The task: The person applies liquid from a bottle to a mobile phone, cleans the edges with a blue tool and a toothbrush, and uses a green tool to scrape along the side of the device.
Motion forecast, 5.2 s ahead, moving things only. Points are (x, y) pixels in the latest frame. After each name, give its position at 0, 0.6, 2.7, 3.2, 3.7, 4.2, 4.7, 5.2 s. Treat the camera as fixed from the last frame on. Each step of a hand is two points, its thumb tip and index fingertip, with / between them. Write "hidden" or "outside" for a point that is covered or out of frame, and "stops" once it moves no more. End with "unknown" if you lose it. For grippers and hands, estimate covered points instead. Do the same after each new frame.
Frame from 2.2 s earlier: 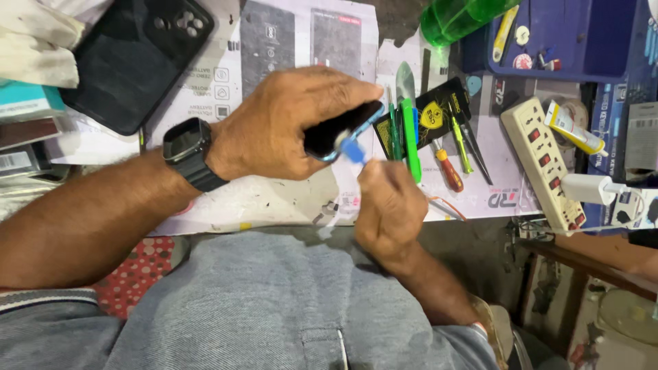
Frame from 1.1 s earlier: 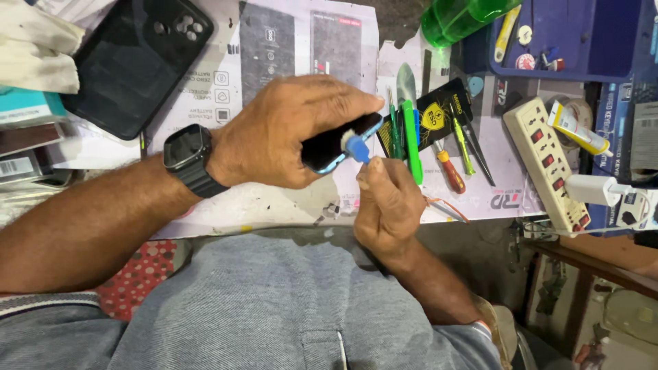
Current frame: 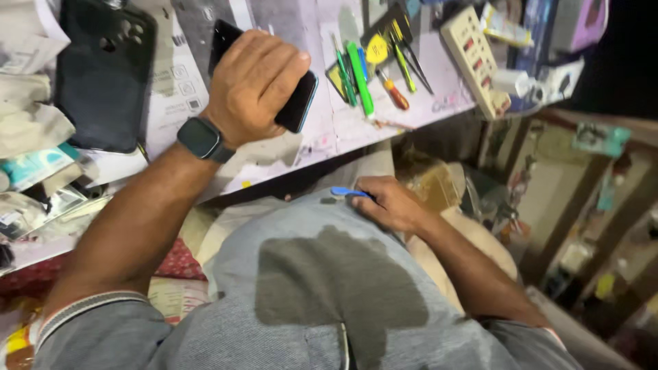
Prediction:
blue smartphone: (263, 77) (260, 156) hidden (302, 83) (369, 161) (474, 206) (466, 179) (456, 173)
blue toothbrush: (360, 193) hidden (349, 26) (430, 102) (496, 163) (485, 120) (497, 132) (529, 155)
cream power strip with white charger: (474, 62) (474, 62) (474, 62) (474, 62) (474, 62) (438, 62) (454, 75) (469, 85)
left hand: (301, 84)/(308, 56) (267, 149)/(269, 129) unknown
right hand: (357, 201)/(357, 197) (342, 88)/(345, 82) (345, 41)/(355, 22) (353, 34)/(365, 14) (479, 150)/(488, 146) (462, 129)/(497, 100) (465, 137)/(502, 112) (486, 157)/(513, 129)

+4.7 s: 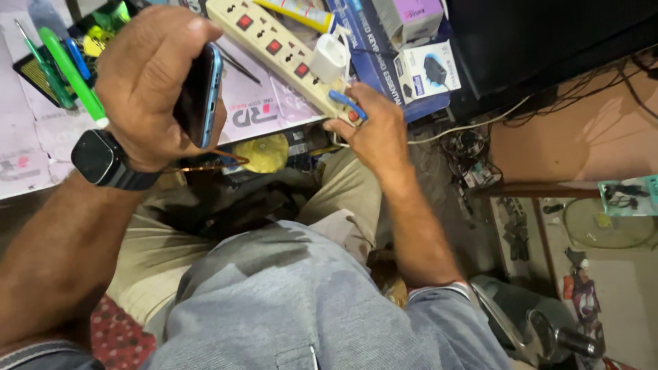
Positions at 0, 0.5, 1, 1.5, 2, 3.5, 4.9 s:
blue smartphone: (198, 95) (195, 95) (153, 75) (82, 74) (17, 58) outside hidden
blue toothbrush: (353, 106) (413, 132) (372, 20) (284, 6) outside (124, 63) (35, 60)
cream power strip with white charger: (285, 54) (304, 61) outside outside outside stops
yellow and white glue tube: (300, 12) (300, 12) (300, 12) (300, 12) outside outside outside
bright green utility knife: (72, 75) (72, 75) (72, 75) (72, 75) (72, 75) (72, 75) (105, 96)
black card with yellow logo: (80, 49) (80, 49) (80, 49) (80, 49) (80, 49) (80, 49) (49, 51)
left hand: (201, 67)/(199, 24) (199, 74)/(197, 27) (162, 58)/(139, 7) (84, 50)/(48, 1) (42, 45)/outside outside unknown
right hand: (320, 120)/(341, 77) (360, 143)/(381, 105) (353, 53)/(379, 36) (296, 32)/(299, 6) (290, 20)/(306, 11) (143, 74)/(149, 62) (27, 79)/outside

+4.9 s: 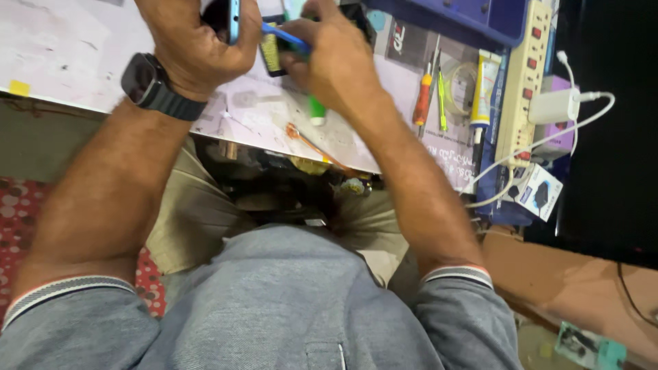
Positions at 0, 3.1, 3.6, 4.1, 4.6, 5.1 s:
blue smartphone: hidden hidden hidden (310, 147) (288, 98) (352, 112)
blue toothbrush: (290, 39) (309, 179) (317, 198) (346, 202) (379, 206) (420, 212)
bright green utility knife: (317, 92) (408, 107) stops
black card with yellow logo: (308, 39) (396, 61) stops
orange wire with metal probe: (317, 149) (274, 203) hidden hidden hidden hidden
right hand: (271, 50)/(270, 12) (304, 191)/(303, 174) (320, 208)/(328, 204) (292, 209)/(284, 192) (321, 198)/(318, 185) (416, 230)/(409, 213)

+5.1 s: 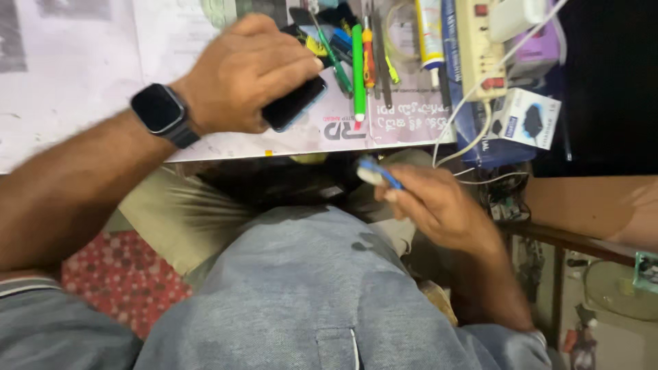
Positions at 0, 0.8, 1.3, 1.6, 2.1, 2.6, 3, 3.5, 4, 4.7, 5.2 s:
blue smartphone: (283, 87) (291, 79) (289, 81) (295, 79) (313, 94) (311, 95) (295, 79) (296, 80) stops
blue toothbrush: (389, 178) (363, 113) (335, 109) (336, 104) (349, 117) (343, 120) (347, 107) (335, 102) (351, 93) (334, 99) (351, 92)
left hand: (288, 97)/(310, 68) (295, 98)/(323, 50) (305, 89)/(316, 43) (307, 97)/(319, 45) (313, 114)/(341, 57) (314, 109)/(339, 59) (301, 96)/(322, 39) (314, 99)/(320, 43) (308, 92)/(320, 40) stops
right hand: (388, 198)/(379, 182) (361, 130)/(361, 92) (350, 130)/(332, 101) (351, 127)/(339, 101) (358, 136)/(352, 112) (358, 136)/(349, 111) (353, 127)/(351, 103) (336, 123)/(332, 101) (345, 117)/(344, 93) (339, 121)/(331, 97) (350, 115)/(348, 91)

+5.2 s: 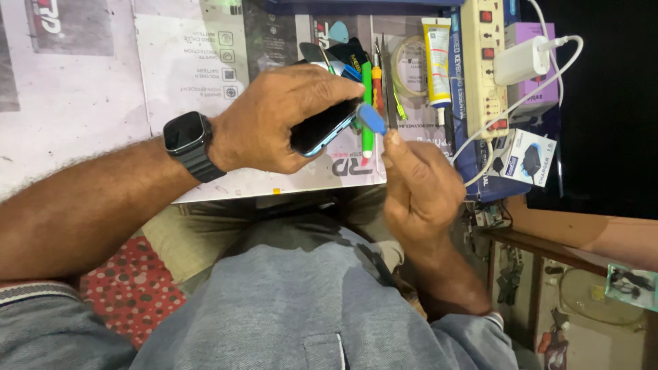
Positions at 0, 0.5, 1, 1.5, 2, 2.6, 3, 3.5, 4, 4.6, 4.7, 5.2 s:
blue toothbrush: (388, 135) (376, 144) (379, 137) (369, 131) (393, 134) (370, 137) (386, 143) (373, 138) (377, 128) (374, 126) (363, 138) (365, 138)
right hand: (383, 156)/(387, 137) (385, 156)/(387, 135) (371, 158)/(386, 133) (359, 151)/(369, 132) (381, 149)/(392, 129) (363, 153)/(372, 138) (373, 155)/(389, 136) (375, 152)/(384, 133) (382, 146)/(386, 130) (369, 148)/(375, 130) (367, 151)/(372, 134) (371, 146)/(378, 131)

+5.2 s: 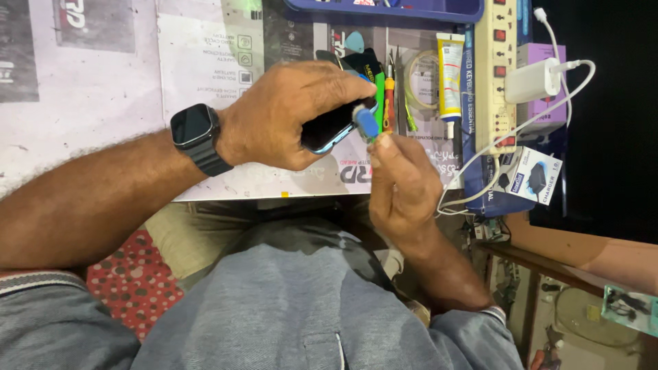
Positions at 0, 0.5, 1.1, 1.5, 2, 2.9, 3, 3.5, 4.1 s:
blue smartphone: (331, 124) (334, 130) (338, 125) (332, 116) (331, 119) (333, 114) (331, 111) (335, 110) (336, 113)
left hand: (344, 128)/(371, 88) (340, 137)/(375, 93) (341, 132)/(379, 88) (339, 123)/(373, 77) (335, 126)/(368, 80) (338, 121)/(365, 76) (339, 116)/(366, 73) (347, 113)/(365, 74) (345, 120)/(370, 78)
right hand: (380, 149)/(390, 134) (378, 153)/(392, 141) (375, 157)/(385, 142) (383, 148)/(392, 133) (380, 151)/(387, 134) (379, 148)/(389, 133) (370, 153)/(376, 138) (375, 149)/(385, 135) (373, 155)/(389, 143)

